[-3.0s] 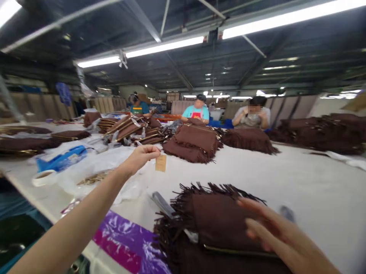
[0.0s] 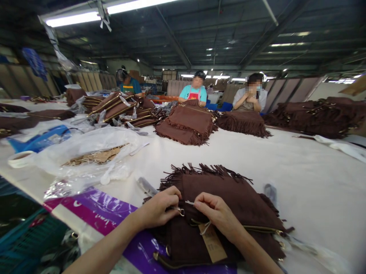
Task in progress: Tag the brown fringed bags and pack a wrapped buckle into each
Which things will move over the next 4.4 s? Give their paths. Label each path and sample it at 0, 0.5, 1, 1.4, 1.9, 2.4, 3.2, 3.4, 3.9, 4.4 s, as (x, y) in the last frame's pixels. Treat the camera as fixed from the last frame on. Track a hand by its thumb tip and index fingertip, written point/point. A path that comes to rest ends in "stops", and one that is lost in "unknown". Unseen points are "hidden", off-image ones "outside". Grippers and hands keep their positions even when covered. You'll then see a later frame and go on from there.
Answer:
kraft paper hang tag: (213, 243) (215, 246) (212, 236) (210, 234) (210, 235) (204, 228) (199, 222) (193, 217) (188, 222) (192, 217)
left hand: (178, 212)/(176, 215) (171, 205)/(178, 209) (171, 204)/(178, 207) (172, 200)/(178, 203) (177, 207)/(173, 208) (174, 194)/(170, 200) (186, 182)/(181, 189) (186, 192)/(183, 198) (181, 188)/(179, 192) (181, 193)/(183, 196)
right hand: (194, 202)/(198, 212) (193, 207)/(193, 214) (189, 204)/(192, 211) (183, 202)/(186, 208) (179, 200)/(183, 208) (185, 192)/(183, 195) (185, 188)/(187, 195) (187, 186)/(189, 193) (189, 208)/(181, 208) (186, 190)/(187, 196)

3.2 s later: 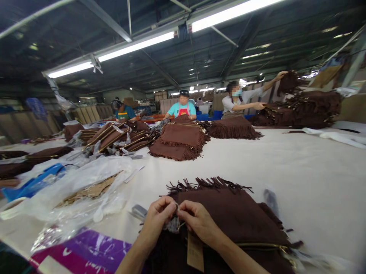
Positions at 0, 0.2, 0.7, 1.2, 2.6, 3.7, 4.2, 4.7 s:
kraft paper hang tag: (195, 252) (190, 247) (185, 255) (188, 247) (185, 246) (186, 239) (187, 254) (174, 218)
left hand: (176, 206)/(174, 214) (180, 217)/(177, 224) (175, 213)/(174, 218) (175, 219)/(177, 222) (175, 223)/(178, 228) (177, 216)/(174, 225) (167, 209)/(165, 215) (171, 216)/(174, 215)
right hand: (178, 212)/(181, 220) (180, 210)/(183, 217) (184, 235)/(175, 237) (178, 215)/(180, 222) (179, 210)/(182, 216) (182, 214)/(181, 208) (200, 248)/(175, 244) (181, 224)/(181, 230)

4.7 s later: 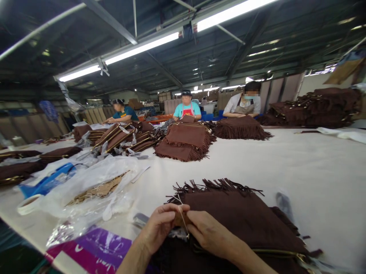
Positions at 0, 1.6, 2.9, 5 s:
kraft paper hang tag: (182, 219) (156, 212) stops
left hand: (179, 217)/(182, 216) (110, 218)/(116, 204) (115, 218)/(122, 206) outside
right hand: (189, 225)/(189, 232) (171, 222)/(172, 230) (163, 194)/(162, 199) unknown

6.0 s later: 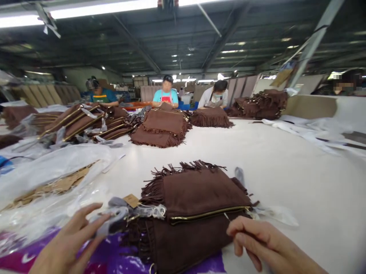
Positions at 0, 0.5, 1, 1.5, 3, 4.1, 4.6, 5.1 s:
plastic-wrapped coiled strap with buckle: (112, 221) (111, 218) (111, 218) (111, 218) (111, 218) (111, 218) (109, 214) (157, 207)
thin plastic loop fastener: (226, 216) (228, 211) hidden hidden (178, 189) hidden hidden hidden
left hand: (115, 232)/(121, 214) (181, 195)/(183, 200) (175, 182)/(175, 187) (173, 182)/(172, 185) (169, 181)/(165, 181) (152, 186)/(158, 186) (117, 225)/(124, 227) (163, 186)/(168, 184)
right hand: (233, 231)/(230, 239) (241, 219)/(245, 230) (193, 197)/(193, 203) (192, 183)/(193, 191) (186, 192)/(186, 196) (176, 193)/(176, 195) (173, 199)/(175, 205) (177, 195)/(179, 201)

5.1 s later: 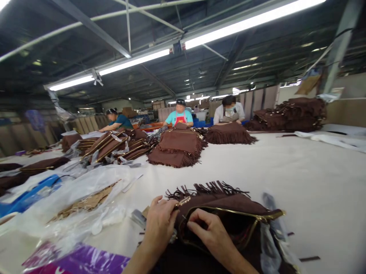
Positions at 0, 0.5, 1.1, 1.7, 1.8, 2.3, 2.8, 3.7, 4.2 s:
brown fringed bag: (217, 221) (216, 221) (214, 220) (213, 211) stops
plastic-wrapped coiled strap with buckle: (170, 234) (156, 221) (167, 241) (167, 230) (166, 230) (165, 230) (165, 231) (163, 232) (163, 234)
thin plastic loop fastener: hidden hidden (200, 206) (204, 207) (202, 208) (204, 211) (203, 212) stops
left hand: (176, 210)/(181, 209) (183, 220)/(192, 214) (179, 210)/(180, 219) (200, 215)/(200, 218) (201, 215)/(199, 217) (208, 224)/(207, 230) (209, 225)/(209, 233) (200, 214)/(197, 221) (199, 215)/(198, 223)
right hand: (190, 222)/(193, 231) (189, 220)/(192, 228) (202, 204)/(205, 214) (218, 203)/(210, 199) (215, 213)/(209, 199) (219, 199)/(212, 195) (202, 209)/(202, 215) (202, 208)/(200, 216) (202, 211)/(201, 222)

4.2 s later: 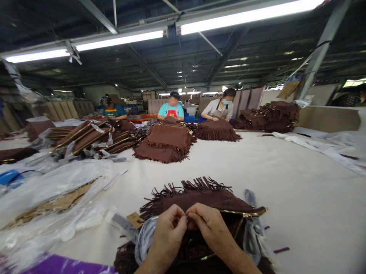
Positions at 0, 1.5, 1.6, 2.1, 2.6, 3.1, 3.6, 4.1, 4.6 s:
brown fringed bag: (200, 213) (199, 228) (200, 228) (203, 223) (198, 225) (201, 237) (206, 254) (273, 198) outside
plastic-wrapped coiled strap with buckle: (146, 238) (228, 270) (227, 269) hidden hidden hidden hidden hidden hidden
left hand: (186, 217)/(184, 225) (173, 232)/(182, 234) (173, 230)/(182, 233) (181, 243)/(193, 245) outside/(219, 273) (248, 271)/(248, 267) (159, 270)/outside outside/(176, 273) outside
right hand: (189, 212)/(188, 224) outside outside (217, 259)/(208, 245) (270, 245)/(260, 242) (273, 255)/(277, 261) (256, 273)/(240, 246) (302, 196)/(285, 175) outside/(320, 257)

